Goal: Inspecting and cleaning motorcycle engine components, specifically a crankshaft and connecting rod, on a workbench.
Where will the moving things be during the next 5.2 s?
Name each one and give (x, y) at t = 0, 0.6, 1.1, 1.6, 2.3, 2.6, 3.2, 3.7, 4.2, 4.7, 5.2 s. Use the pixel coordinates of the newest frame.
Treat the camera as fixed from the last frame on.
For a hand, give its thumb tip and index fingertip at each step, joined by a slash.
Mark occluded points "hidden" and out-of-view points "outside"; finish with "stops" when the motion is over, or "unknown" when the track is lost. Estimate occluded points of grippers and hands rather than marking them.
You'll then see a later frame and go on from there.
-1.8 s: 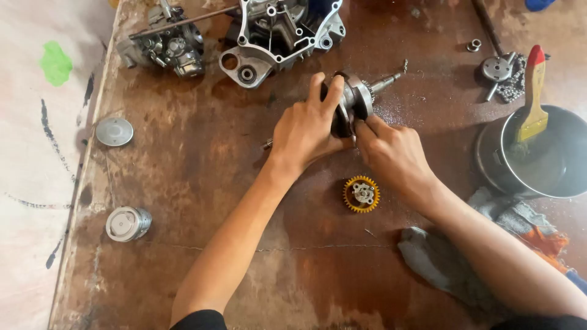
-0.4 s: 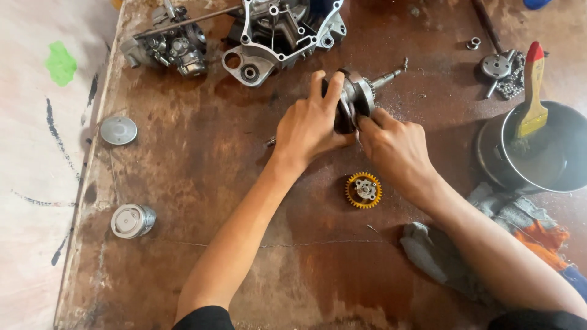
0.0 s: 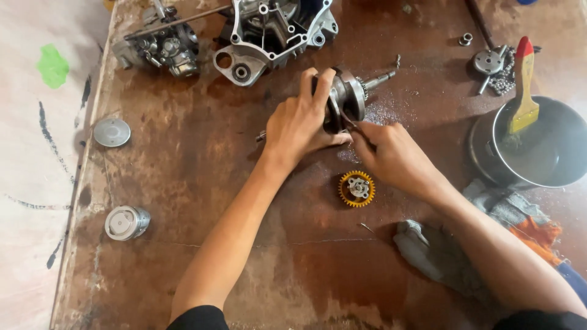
folded dark brown sandpaper: (350, 123) (362, 103) (370, 100) (354, 107) (354, 102) (353, 107) (353, 113) stops
left hand: (348, 143)/(328, 72) (353, 134)/(311, 65) (353, 134)/(314, 62) (348, 126)/(309, 60) (347, 125)/(312, 60) (345, 131)/(309, 63) stops
right hand: (356, 139)/(355, 131) (377, 113)/(384, 97) (365, 119)/(367, 101) (353, 133)/(347, 113) (349, 130)/(345, 108) (353, 132)/(349, 109) (352, 138)/(349, 109) (359, 134)/(352, 106) (367, 137)/(353, 101) (364, 132)/(352, 107) (361, 134)/(351, 103)

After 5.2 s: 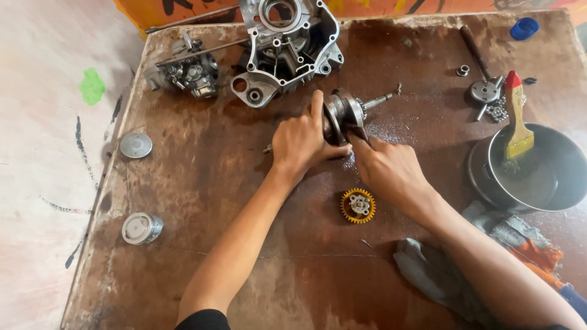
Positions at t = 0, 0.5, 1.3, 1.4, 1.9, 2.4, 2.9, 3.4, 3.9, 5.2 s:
steel crankshaft with connecting rod: (337, 116) (338, 116) (339, 118) (339, 117) (342, 127) (355, 134) (345, 120) stops
folded dark brown sandpaper: (356, 133) (369, 112) (371, 129) (368, 125) (387, 107) (397, 102) (369, 112) (361, 121) (358, 118) (361, 123)
left hand: (350, 151)/(313, 89) (357, 152)/(315, 91) (360, 160)/(315, 94) (358, 157)/(315, 93) (356, 138)/(326, 129) (371, 166)/(331, 118) (351, 151)/(325, 98) (350, 155)/(328, 96) (349, 156)/(330, 96) (352, 155)/(334, 96)
right hand: (362, 151)/(352, 123) (365, 141)/(357, 117) (368, 148)/(358, 129) (367, 145)/(359, 127) (382, 134)/(382, 112) (391, 134)/(394, 104) (367, 141)/(365, 112) (366, 148)/(353, 127) (364, 146)/(352, 124) (360, 147)/(354, 120)

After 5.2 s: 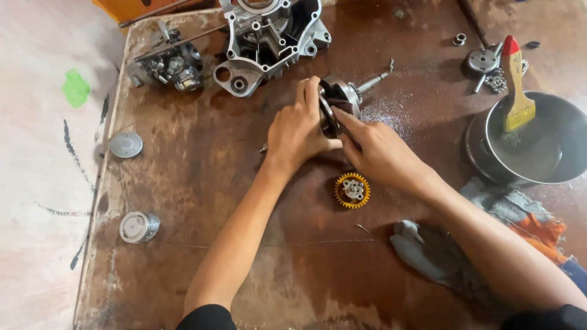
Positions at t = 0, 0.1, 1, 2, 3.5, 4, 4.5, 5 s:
left hand: (338, 141)/(314, 81) (338, 142)/(314, 81) (336, 142)/(312, 82) (336, 144)/(311, 82) (337, 133)/(302, 80) (335, 141)/(301, 74) (337, 141)/(310, 81) (336, 136)/(307, 84)
right hand: (343, 134)/(335, 106) (347, 139)/(337, 110) (348, 142)/(335, 113) (342, 143)/(332, 109) (346, 139)/(333, 106) (349, 141)/(336, 104) (347, 140)/(337, 105) (335, 148)/(335, 100)

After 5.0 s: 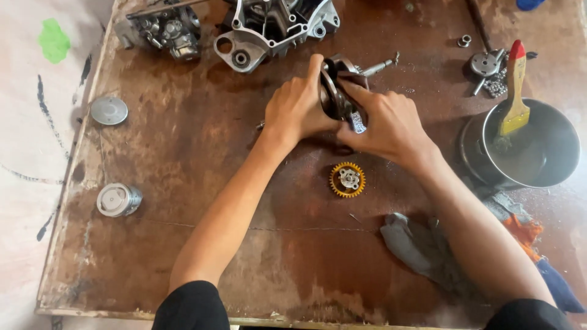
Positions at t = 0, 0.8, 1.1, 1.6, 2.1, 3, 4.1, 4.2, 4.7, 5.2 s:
folded dark brown sandpaper: (354, 85) (357, 86) (361, 91) (353, 77) (356, 77) (350, 78) (350, 91) (348, 87) (353, 100) (351, 88)
right hand: (342, 133)/(346, 84) (355, 120)/(363, 94) (362, 122)/(358, 94) (360, 117)/(356, 80) (354, 111)/(357, 87) (356, 119)/(353, 80) (347, 119)/(343, 93) (345, 115)/(341, 87) (347, 134)/(347, 95) (341, 125)/(344, 82)

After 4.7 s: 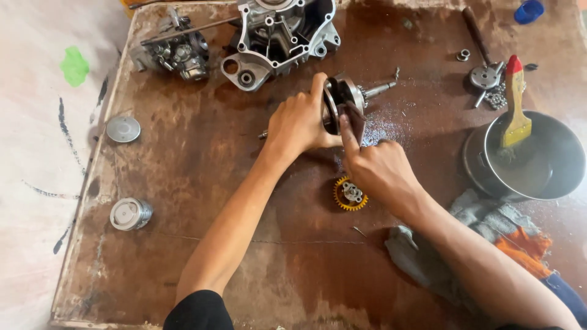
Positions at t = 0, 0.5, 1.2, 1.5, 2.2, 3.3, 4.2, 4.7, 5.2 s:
folded dark brown sandpaper: (354, 117) (352, 106) (356, 113) (364, 94) (350, 119) (352, 124) (355, 125) (355, 115) (349, 118)
left hand: (338, 139)/(320, 79) (343, 142)/(322, 82) (349, 142)/(324, 80) (346, 145)/(326, 86) (344, 142)/(323, 89) (346, 150)/(324, 88) (342, 149)/(324, 89) (341, 149)/(321, 81) (348, 148)/(324, 87)
right hand: (349, 150)/(348, 112) (343, 141)/(346, 100) (356, 138)/(339, 114) (366, 130)/(359, 91) (344, 136)/(341, 114) (350, 141)/(344, 112) (366, 156)/(350, 117) (364, 142)/(354, 102) (350, 137)/(347, 117)

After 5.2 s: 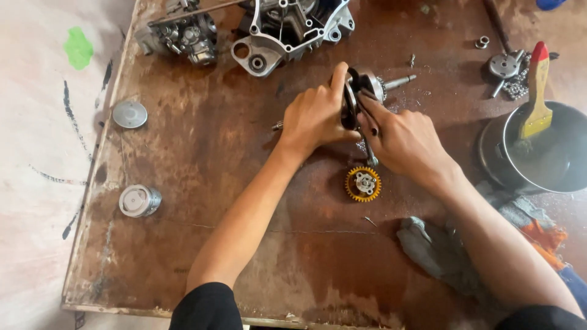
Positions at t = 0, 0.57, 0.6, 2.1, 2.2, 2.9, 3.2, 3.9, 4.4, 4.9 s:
folded dark brown sandpaper: (366, 104) (383, 102) (382, 105) (373, 107) (369, 102) (371, 97) (373, 105) (372, 90) (377, 82) (378, 82)
right hand: (366, 124)/(364, 102) (372, 108)/(368, 119) (373, 104)/(372, 127) (368, 136)/(367, 93) (364, 136)/(363, 92) (365, 124)/(364, 96) (368, 131)/(361, 95) (364, 117)/(368, 102) (377, 118)/(371, 79) (372, 123)/(372, 85)

